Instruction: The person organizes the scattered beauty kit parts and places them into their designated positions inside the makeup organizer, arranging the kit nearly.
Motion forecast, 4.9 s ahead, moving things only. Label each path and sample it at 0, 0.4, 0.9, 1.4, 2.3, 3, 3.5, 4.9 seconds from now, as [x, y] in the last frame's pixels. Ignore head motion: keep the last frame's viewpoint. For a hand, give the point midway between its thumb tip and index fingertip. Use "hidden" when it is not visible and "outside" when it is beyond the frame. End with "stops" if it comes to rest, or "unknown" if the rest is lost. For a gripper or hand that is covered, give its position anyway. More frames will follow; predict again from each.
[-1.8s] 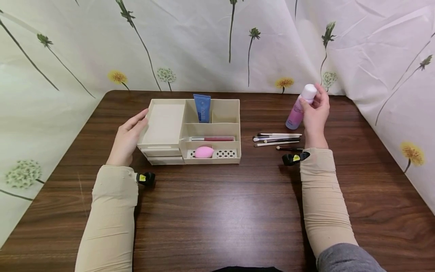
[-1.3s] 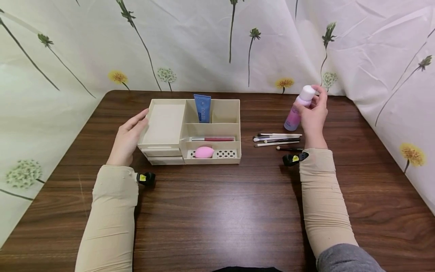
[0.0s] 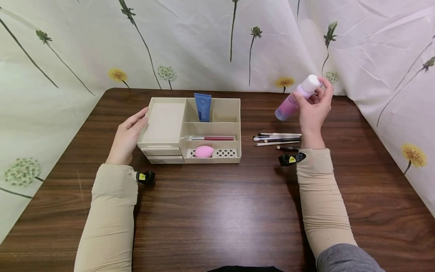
pink bottle with white cap: [298, 98] [292, 95] [284, 91] [274, 91] [251, 97] [242, 103] [236, 102] [230, 105]
right hand: [296, 84] [292, 82] [284, 80] [276, 82] [253, 90] [240, 97] [232, 93] [219, 99]

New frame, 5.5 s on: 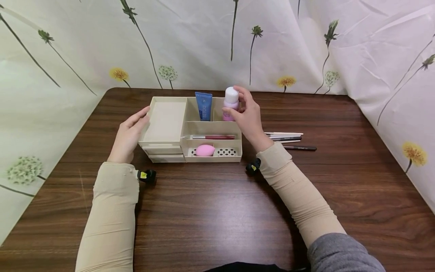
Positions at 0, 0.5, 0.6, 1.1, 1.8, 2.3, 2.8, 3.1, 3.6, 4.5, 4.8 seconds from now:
right hand: [220, 98] [226, 97] [229, 97] [243, 97] [264, 103] [267, 119] [267, 130] [268, 133] stops

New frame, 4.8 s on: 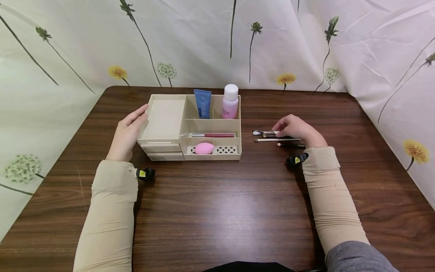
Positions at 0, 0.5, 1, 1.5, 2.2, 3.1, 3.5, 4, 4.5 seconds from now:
white makeup brush with short dark bristles: [277, 133] [277, 131] [279, 125] [274, 122] [268, 125] [247, 127] [239, 127] [227, 128] [211, 128]
right hand: [265, 133] [265, 132] [265, 126] [260, 122] [251, 120] [232, 119] [226, 117] [214, 118] [198, 119]

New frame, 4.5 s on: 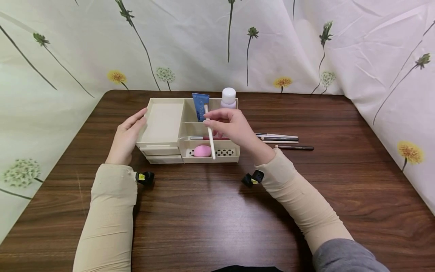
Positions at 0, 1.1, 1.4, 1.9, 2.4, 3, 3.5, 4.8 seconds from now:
white makeup brush with short dark bristles: [209, 129] [181, 121] [177, 119] [172, 121] [170, 120] [150, 122] stops
right hand: [196, 121] [168, 110] [163, 108] [160, 109] [161, 108] [167, 106] [174, 107] [206, 114]

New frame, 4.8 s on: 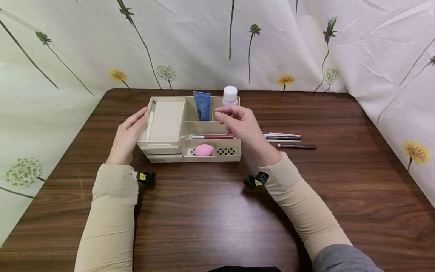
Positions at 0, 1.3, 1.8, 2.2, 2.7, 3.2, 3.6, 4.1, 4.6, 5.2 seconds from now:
right hand: [207, 113] [244, 108] [253, 106] [260, 104] [266, 105] [271, 111] [270, 118] [270, 125] [270, 130] [269, 133]

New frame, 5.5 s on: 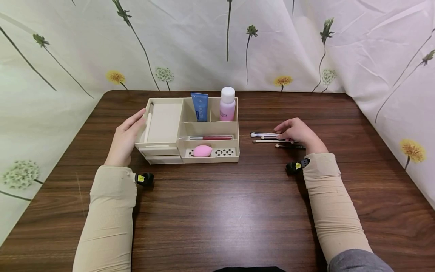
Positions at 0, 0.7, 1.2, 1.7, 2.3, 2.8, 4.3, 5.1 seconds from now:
slim white makeup brush with tan bristles: [273, 134] [274, 134] [275, 135] [278, 130] [279, 124] [276, 118] [245, 122] [223, 128]
right hand: [267, 134] [267, 136] [266, 137] [267, 131] [266, 123] [264, 115] [233, 119] [212, 123]

